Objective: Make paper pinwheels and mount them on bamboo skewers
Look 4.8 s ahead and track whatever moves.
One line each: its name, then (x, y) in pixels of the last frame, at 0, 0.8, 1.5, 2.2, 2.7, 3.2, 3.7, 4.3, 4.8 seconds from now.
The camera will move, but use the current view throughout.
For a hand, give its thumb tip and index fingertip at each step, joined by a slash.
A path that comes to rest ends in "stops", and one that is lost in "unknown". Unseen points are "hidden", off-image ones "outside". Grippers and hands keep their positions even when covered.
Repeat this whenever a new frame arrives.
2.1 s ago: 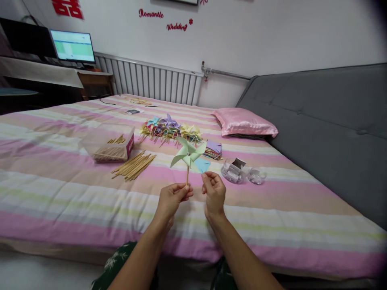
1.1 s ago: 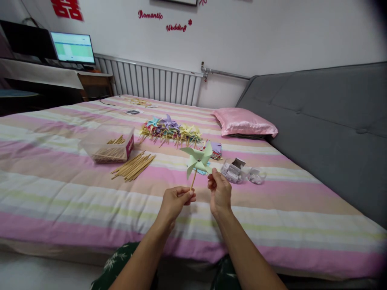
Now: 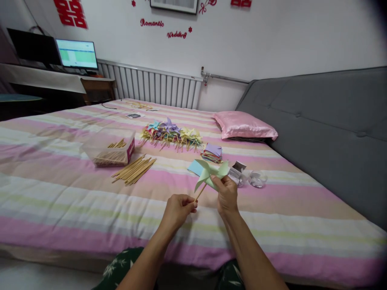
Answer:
light green paper pinwheel on a skewer: (211, 173) (176, 159) (174, 154) (183, 130) (181, 122) (180, 128) stops
left hand: (198, 204)/(198, 205) (174, 190)/(173, 193) (172, 180)/(171, 182) (180, 147)/(179, 148) (182, 137)/(180, 137) (181, 138)/(175, 137) (186, 149)/(181, 155) (180, 211)/(177, 213) (174, 197)/(175, 194)
right hand: (211, 175)/(212, 175) (189, 192)/(188, 194) (185, 197)/(187, 195) (182, 192)/(185, 192) (183, 191)/(185, 191) (183, 190)/(186, 190) (183, 191)/(185, 192) (191, 193)/(193, 195) (198, 185)/(202, 177)

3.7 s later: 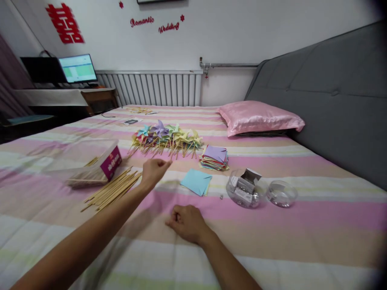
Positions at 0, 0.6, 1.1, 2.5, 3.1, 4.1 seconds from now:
left hand: (172, 161)/(167, 169) (140, 289)/(141, 282) (150, 240)/(154, 232) (154, 231)/(158, 223) stops
right hand: (168, 222)/(173, 222) (177, 228)/(182, 230) (188, 213)/(194, 200) (194, 195)/(198, 186) (194, 195)/(198, 187) (197, 194)/(198, 188)

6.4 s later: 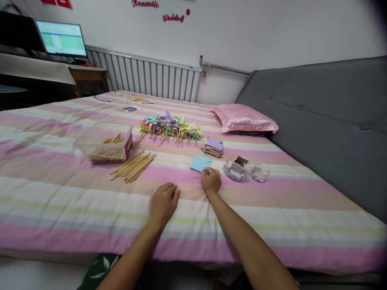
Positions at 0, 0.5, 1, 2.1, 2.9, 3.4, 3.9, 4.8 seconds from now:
light blue paper square: (201, 164) (201, 164) (201, 164) (201, 163) (205, 158) (194, 186) stops
left hand: (179, 191)/(178, 187) (179, 190)/(178, 186) (178, 190)/(178, 187) (177, 191)/(178, 188) (178, 191)/(178, 188) (174, 191)/(176, 189) (188, 199)/(190, 181) (172, 176)/(175, 177)
right hand: (205, 172)/(204, 171) (198, 173)/(202, 173) (198, 171)/(204, 167) (192, 174)/(191, 169) (197, 170)/(207, 158) (191, 215)/(189, 194) (203, 202)/(211, 185) (204, 185)/(202, 177)

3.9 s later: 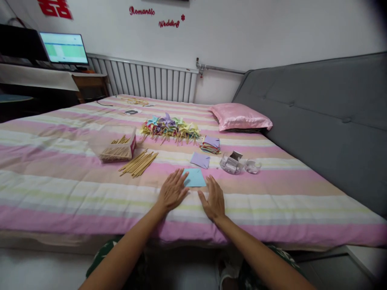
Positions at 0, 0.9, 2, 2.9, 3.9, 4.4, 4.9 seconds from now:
light blue paper square: (194, 177) (194, 176) (196, 187) (191, 183) (193, 186) stops
left hand: (188, 188)/(189, 173) (173, 169)/(176, 171) (190, 176)/(192, 181) (188, 180)/(189, 183) (194, 184)/(193, 187) (194, 185)/(195, 187) (196, 188)/(198, 187)
right hand: (201, 190)/(207, 176) (201, 176)/(200, 171) (205, 180)/(204, 173) (205, 189)/(200, 184) (199, 192)/(199, 194) (198, 186)/(199, 190) (198, 186)/(200, 190)

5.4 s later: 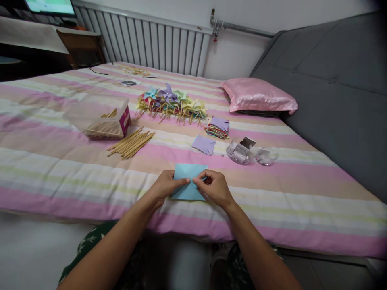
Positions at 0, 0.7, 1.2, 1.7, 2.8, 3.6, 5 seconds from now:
light blue paper square: (190, 181) (189, 177) (193, 179) (193, 188) (191, 190) (183, 175) (188, 177)
left hand: (192, 180)/(192, 179) (191, 174)/(191, 175) (192, 174)/(191, 178) (193, 185)/(192, 186) (192, 188)/(191, 189) (181, 171)/(182, 170) (191, 176)/(189, 178)
right hand: (194, 179)/(197, 184) (194, 177)/(194, 176) (198, 177)/(196, 175) (195, 186)/(194, 186) (201, 174)/(200, 174) (196, 186)/(188, 184) (193, 178)/(195, 184)

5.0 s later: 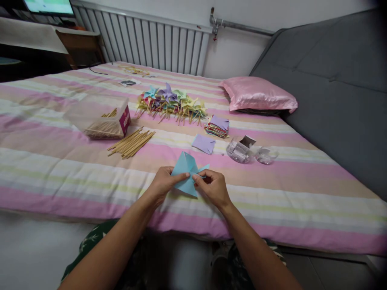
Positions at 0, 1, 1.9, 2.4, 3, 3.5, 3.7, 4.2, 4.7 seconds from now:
light blue paper square: (188, 176) (188, 175) (192, 176) (192, 180) (191, 182) (190, 181) (190, 182) (185, 176) (180, 169)
left hand: (191, 174)/(190, 177) (191, 174)/(189, 176) (194, 175)/(195, 175) (191, 172)/(192, 176) (193, 179)/(192, 178) (192, 176)/(191, 176) (192, 178)/(192, 176) (187, 172)/(185, 171) (180, 167)/(179, 166)

